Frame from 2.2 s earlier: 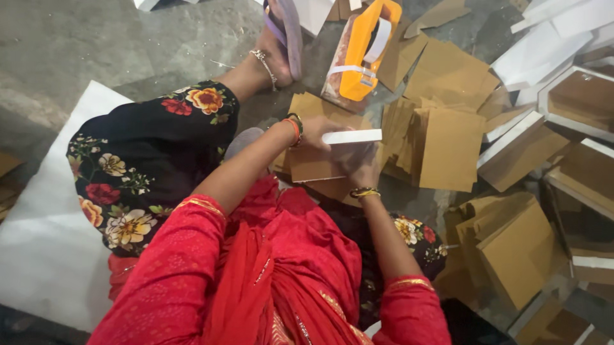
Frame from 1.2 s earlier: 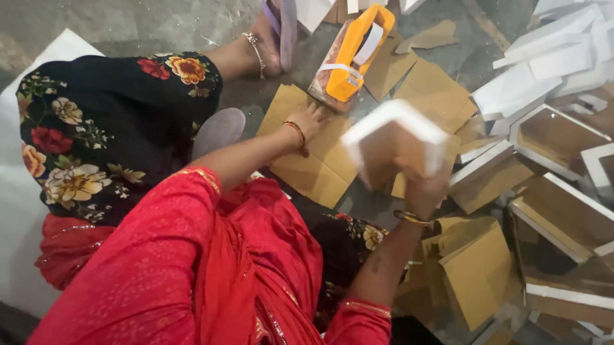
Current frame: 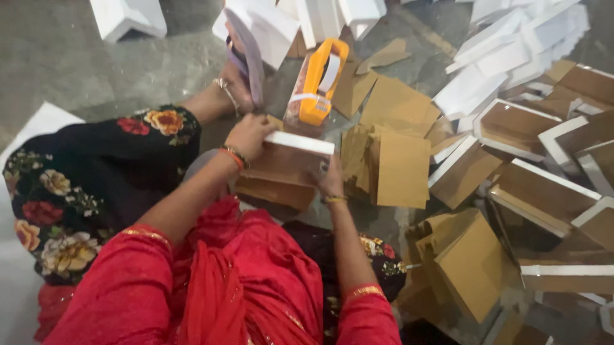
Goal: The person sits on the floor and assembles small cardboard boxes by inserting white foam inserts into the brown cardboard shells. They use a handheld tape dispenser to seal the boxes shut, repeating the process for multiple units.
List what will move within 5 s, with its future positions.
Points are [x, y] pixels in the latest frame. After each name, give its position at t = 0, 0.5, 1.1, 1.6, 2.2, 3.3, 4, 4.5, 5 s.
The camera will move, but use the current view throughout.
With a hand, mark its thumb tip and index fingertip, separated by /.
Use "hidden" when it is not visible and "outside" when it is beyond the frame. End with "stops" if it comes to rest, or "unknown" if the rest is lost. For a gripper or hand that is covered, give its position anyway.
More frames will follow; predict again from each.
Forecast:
white foam corner piece with cardboard lining: [288, 158] [290, 157] [272, 146] [276, 149] [276, 147] [282, 136] [279, 148] [288, 139] [288, 141]
left hand: [264, 142]/[277, 131] [272, 135]/[278, 127] [302, 148]/[309, 134] [302, 147]/[303, 131] [301, 142]/[303, 135] [301, 163]/[308, 124] [281, 153]/[291, 145] [287, 151]/[297, 134] [288, 155]/[301, 140]
right hand: [311, 168]/[325, 150] [307, 160]/[312, 151] [333, 107]/[330, 110] [317, 161]/[315, 169] [320, 119]/[315, 122] [316, 152]/[307, 155] [332, 94]/[334, 102] [318, 160]/[322, 169] [326, 119]/[325, 122]

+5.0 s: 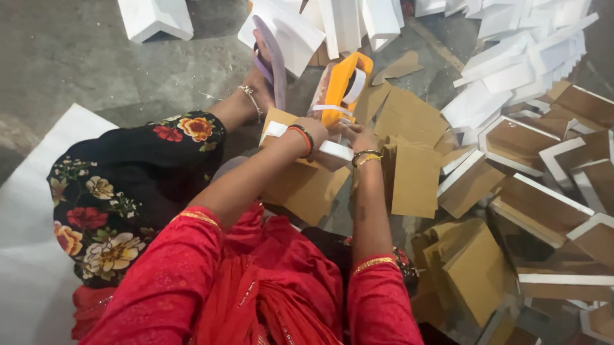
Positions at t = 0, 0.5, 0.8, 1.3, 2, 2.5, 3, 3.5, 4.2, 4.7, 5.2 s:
white foam corner piece with cardboard lining: [307, 147] [306, 147] [306, 149] [305, 149] [319, 149] [328, 173] [332, 171] [329, 180] [330, 185] [336, 182] [335, 177]
left hand: [307, 161]/[319, 146] [310, 157]/[322, 143] [307, 163]/[318, 148] [308, 171]/[311, 165] [297, 157]/[298, 111] [302, 155]/[308, 139] [309, 160]/[314, 140] [310, 166]/[321, 150] [312, 168]/[320, 151] [308, 160]/[319, 144] [313, 159]/[314, 146]
right hand: [343, 126]/[341, 128] [338, 131]/[342, 132] [335, 134]/[344, 132] [320, 167]/[334, 165] [350, 155]/[360, 142] [357, 125]/[348, 128] [369, 123]/[361, 127] [351, 105]/[351, 124] [343, 143]/[339, 151] [319, 169]/[316, 179] [315, 168]/[320, 175]

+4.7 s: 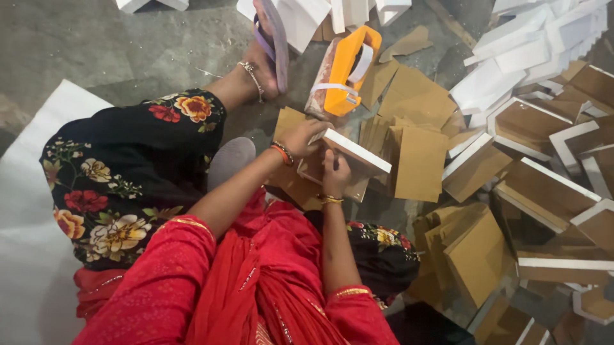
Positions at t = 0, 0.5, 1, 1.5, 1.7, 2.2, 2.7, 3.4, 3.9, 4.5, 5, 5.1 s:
white foam corner piece with cardboard lining: [347, 165] [347, 160] [340, 161] [341, 162] [345, 169] [361, 120] [299, 132] [297, 135] [300, 136] [310, 135] hidden hidden
left hand: [319, 143]/[330, 127] [324, 142]/[325, 128] [314, 136]/[321, 129] [318, 148]/[327, 134] [319, 152]/[327, 134] [325, 118]/[323, 102] [311, 125]/[320, 111] [307, 124]/[320, 114] [312, 127]/[325, 117] [302, 131]/[321, 118] [221, 25]/[212, 13] [160, 22]/[152, 20]
right hand: [329, 152]/[327, 162] [326, 151]/[331, 158] [336, 132]/[337, 125] [345, 118]/[351, 126] [334, 161]/[343, 148] [370, 145]/[389, 131] [362, 85]/[355, 90] [332, 146]/[341, 143] [339, 120]/[343, 120] [352, 149]/[357, 132] [495, 210]/[500, 195] [461, 183]/[461, 177]

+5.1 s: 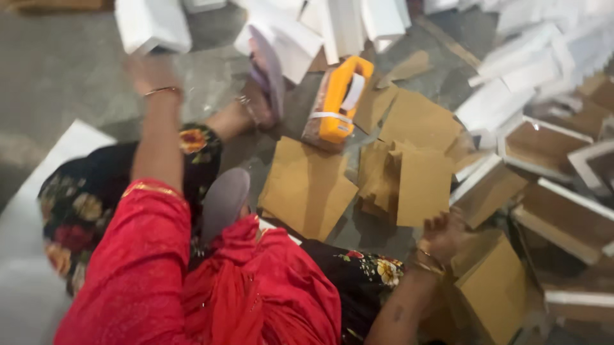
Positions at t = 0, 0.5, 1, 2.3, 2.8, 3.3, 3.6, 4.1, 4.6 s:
white foam corner piece: [153, 24] [153, 24] [328, 164] [318, 186] [315, 185] [313, 182] [311, 185] [355, 168] [306, 192]
brown cardboard sheet: [424, 187] [424, 187] [433, 188] [311, 200] [313, 199] [306, 200] [307, 202] [348, 181] [298, 205]
left hand: [166, 64]/[159, 62] [139, 68]/[122, 41] [333, 167]/[367, 160] [319, 180]/[326, 174] [299, 187]/[324, 171] [298, 187]/[324, 170] [299, 188]/[319, 171] [280, 140]/[280, 136] [303, 141]/[306, 134]
right hand: [460, 212]/[460, 207] [386, 196]/[410, 177] [406, 201]/[416, 183] [313, 217]/[310, 200] [347, 202]/[361, 201] [326, 196]/[343, 178] [322, 192]/[345, 161] [355, 183]/[385, 178] [332, 195]/[332, 187]

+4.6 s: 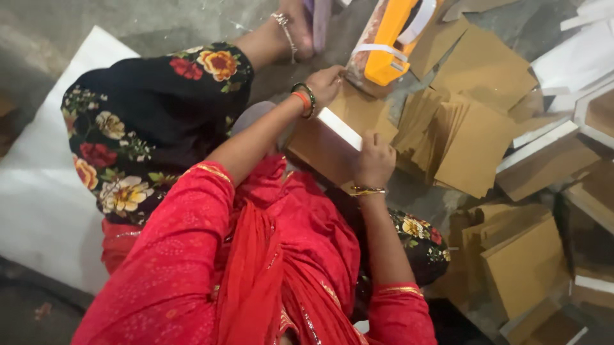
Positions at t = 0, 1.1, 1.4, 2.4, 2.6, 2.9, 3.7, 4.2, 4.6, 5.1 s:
white foam corner piece: [336, 139] [338, 113] [334, 105] [338, 100] [335, 100] [329, 104] [327, 96] [327, 111] [331, 111] [335, 102]
brown cardboard sheet: [326, 153] [328, 128] [325, 121] [327, 117] [325, 116] [320, 120] [318, 112] [318, 127] [322, 127] [326, 117]
left hand: [340, 79]/[344, 71] [302, 107]/[317, 94] [313, 103]/[312, 73] [356, 106]/[368, 95] [353, 118]/[365, 99] [347, 103]/[354, 96] [347, 92]/[352, 90] [344, 117]/[358, 110] [345, 117]/[359, 110] [293, 82]/[307, 67]
right hand: [365, 146]/[366, 137] [347, 134]/[370, 115] [344, 125]/[355, 116] [353, 117]/[354, 109] [350, 119]/[364, 106] [394, 55]/[395, 57] [369, 96]/[372, 87] [364, 109]/[364, 111] [380, 106]/[376, 98] [371, 113]/[374, 98]

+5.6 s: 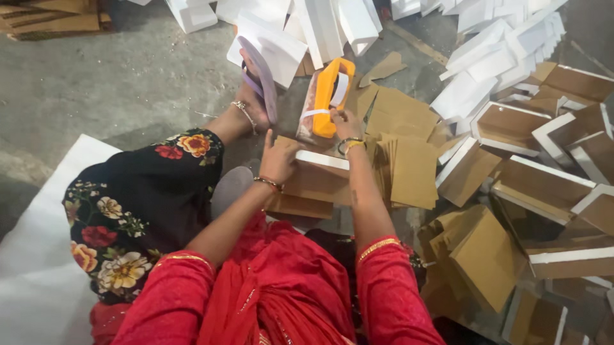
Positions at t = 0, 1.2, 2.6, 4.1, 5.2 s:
white foam corner piece: [317, 170] [337, 174] [343, 190] [287, 155] [293, 164]
brown cardboard sheet: [313, 183] [331, 186] [337, 202] [284, 170] [287, 178]
left hand: [292, 159]/[302, 147] [310, 171]/[312, 157] [312, 178]/[312, 160] [307, 151]/[308, 147] [310, 163]/[314, 158]
right hand: [334, 109]/[335, 110] [325, 178]/[319, 179] [321, 182]/[323, 164] [326, 159]/[324, 168] [321, 170]/[318, 163]

